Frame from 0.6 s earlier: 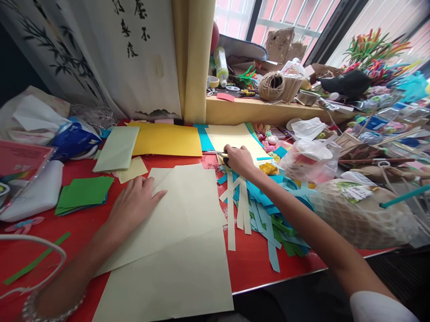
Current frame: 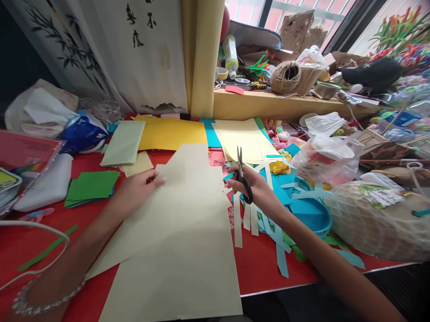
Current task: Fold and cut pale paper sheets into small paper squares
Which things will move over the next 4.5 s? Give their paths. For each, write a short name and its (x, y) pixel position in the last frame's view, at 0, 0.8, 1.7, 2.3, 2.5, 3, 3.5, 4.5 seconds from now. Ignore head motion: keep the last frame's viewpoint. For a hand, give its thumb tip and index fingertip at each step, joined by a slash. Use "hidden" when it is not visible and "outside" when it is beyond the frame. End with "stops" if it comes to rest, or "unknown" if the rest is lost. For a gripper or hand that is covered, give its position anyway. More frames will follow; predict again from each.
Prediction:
black-handled scissors: (242, 176) (256, 171) (237, 203) stops
folded pale paper sheet: (176, 197) (187, 192) (187, 142) (191, 141) (192, 138) (191, 136) (191, 142) (196, 146)
left hand: (167, 179)/(158, 186) (172, 189)/(175, 174) (160, 178)/(155, 145) (162, 182)/(158, 146) (162, 182)/(157, 146) (161, 181)/(156, 145) (161, 183)/(155, 148) (166, 187)/(161, 153)
right hand: (229, 181)/(228, 172) (242, 171)/(245, 162) (222, 213)/(214, 203) (222, 211)/(215, 202) (222, 212)/(216, 204) (221, 211)/(222, 209) (220, 208)/(223, 210) (221, 205)/(225, 212)

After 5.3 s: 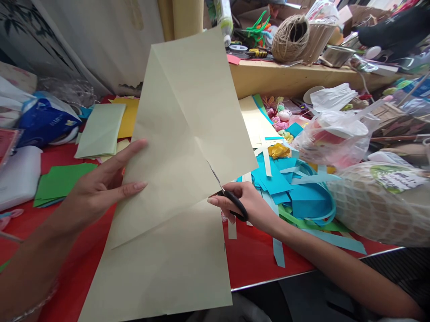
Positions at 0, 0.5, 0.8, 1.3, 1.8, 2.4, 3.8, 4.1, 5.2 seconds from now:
black-handled scissors: (227, 194) (228, 193) (237, 185) (234, 181) (224, 194) (228, 188) (205, 214) (204, 211) (214, 178)
folded pale paper sheet: (183, 136) (186, 141) (164, 176) (166, 172) (173, 155) (165, 190) (169, 195) (173, 192) (177, 189)
left hand: (146, 185)/(139, 143) (148, 184)/(141, 145) (153, 175)/(152, 154) (152, 178)/(149, 167) (148, 174)/(147, 153) (159, 185)/(155, 165) (177, 171)/(179, 157) (159, 200)/(163, 175) (185, 210)/(191, 192)
right hand: (209, 201)/(220, 211) (209, 197)/(221, 208) (221, 196)/(220, 198) (217, 183)/(218, 192) (209, 204)/(209, 208) (214, 189)/(216, 203) (204, 228)/(195, 201) (201, 227)/(197, 200) (201, 186)/(203, 186)

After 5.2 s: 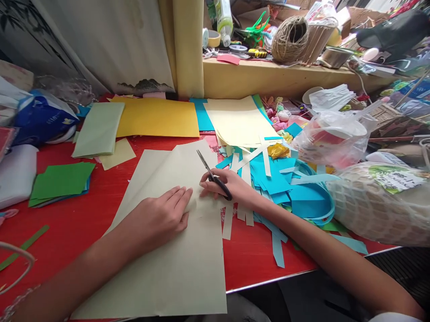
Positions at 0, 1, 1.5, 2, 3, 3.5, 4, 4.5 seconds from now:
black-handled scissors: (214, 177) (224, 178) (218, 210) (257, 204) (248, 162) stops
folded pale paper sheet: (176, 188) (172, 185) (174, 181) (177, 188) (178, 214) (183, 196) (197, 218) (202, 214)
left hand: (184, 210)/(191, 192) (166, 207)/(186, 198) (167, 205)/(183, 189) (191, 219)/(192, 200) (173, 178)/(175, 167) (153, 146)/(152, 154) (147, 203)/(146, 184) (166, 194)/(162, 201)
right hand: (200, 185)/(202, 186) (207, 181)/(206, 186) (201, 206)/(207, 232) (248, 224)/(249, 222) (192, 180)/(193, 159) (203, 170)/(203, 144) (225, 176)/(217, 174) (223, 164)/(217, 163)

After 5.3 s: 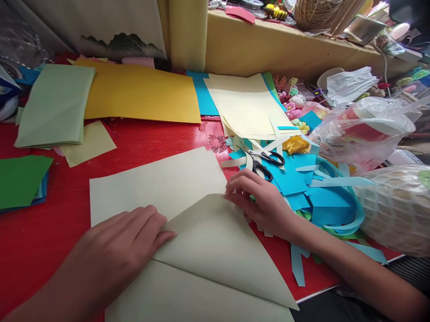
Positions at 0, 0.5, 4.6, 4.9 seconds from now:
folded pale paper sheet: (215, 241) (207, 242) (192, 216) (192, 215)
left hand: (173, 235)/(158, 231) (152, 217)/(143, 217) (141, 217)/(166, 198) (156, 230)/(182, 210)
right hand: (230, 194)/(229, 198) (228, 197)/(229, 201) (216, 219)/(211, 190) (218, 224)/(210, 192)

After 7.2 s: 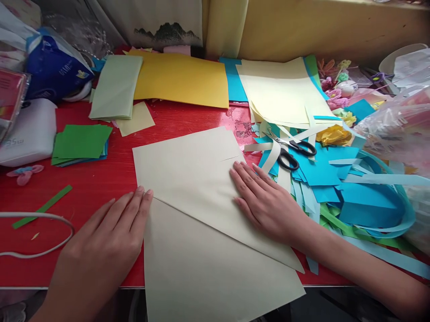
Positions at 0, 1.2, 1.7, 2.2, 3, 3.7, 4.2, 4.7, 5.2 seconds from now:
black-handled scissors: (289, 150) (289, 150) (289, 150) (289, 150) (285, 156) (283, 141) (324, 116) (240, 147) (257, 157)
folded pale paper sheet: (208, 188) (212, 190) (209, 190) (209, 195) (211, 202) (205, 202) (204, 199) (201, 205) (187, 165)
flat pale paper sheet: (202, 264) (202, 264) (202, 264) (202, 264) (202, 264) (139, 247) (176, 263) stops
left hand: (130, 230)/(149, 194) (166, 218)/(165, 185) (166, 219)/(165, 183) (168, 221)/(164, 186) (173, 198)/(153, 181) (179, 204)/(171, 173) (188, 193)/(173, 162) (188, 182)/(175, 146) (179, 153)/(183, 137)
right hand: (236, 200)/(230, 172) (171, 260)/(169, 207) (217, 273)/(201, 232) (297, 317)/(265, 283) (321, 177)/(305, 153) (311, 149)/(300, 138) (370, 130)/(389, 74) (249, 164)/(243, 144) (263, 176)/(247, 158)

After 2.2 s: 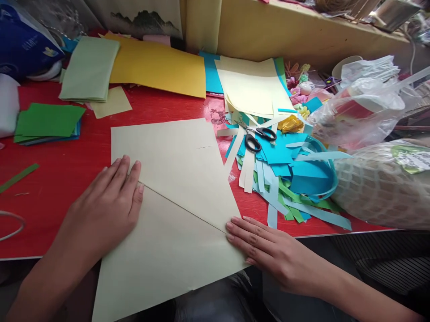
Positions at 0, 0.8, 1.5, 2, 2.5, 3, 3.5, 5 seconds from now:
black-handled scissors: (254, 135) (251, 141) (253, 130) (276, 104) (214, 132) (226, 139) (226, 164) (242, 154)
folded pale paper sheet: (181, 170) (184, 177) (178, 177) (178, 176) (174, 179) (161, 144) (156, 127) (147, 117)
flat pale paper sheet: (165, 246) (165, 246) (109, 215) (147, 224) stops
left hand: (142, 192)/(140, 164) (145, 169)/(128, 158) (153, 177)/(145, 150) (162, 169)/(149, 142) (160, 155)/(149, 125) (152, 131)/(158, 119) (139, 120)/(139, 106) (129, 116)/(130, 102)
right hand: (248, 259)/(226, 238) (268, 150)/(259, 132) (268, 133)/(262, 125) (296, 110)/(300, 66) (214, 141)/(210, 125) (218, 144)/(211, 134) (213, 160)/(207, 164) (240, 145)/(218, 155)

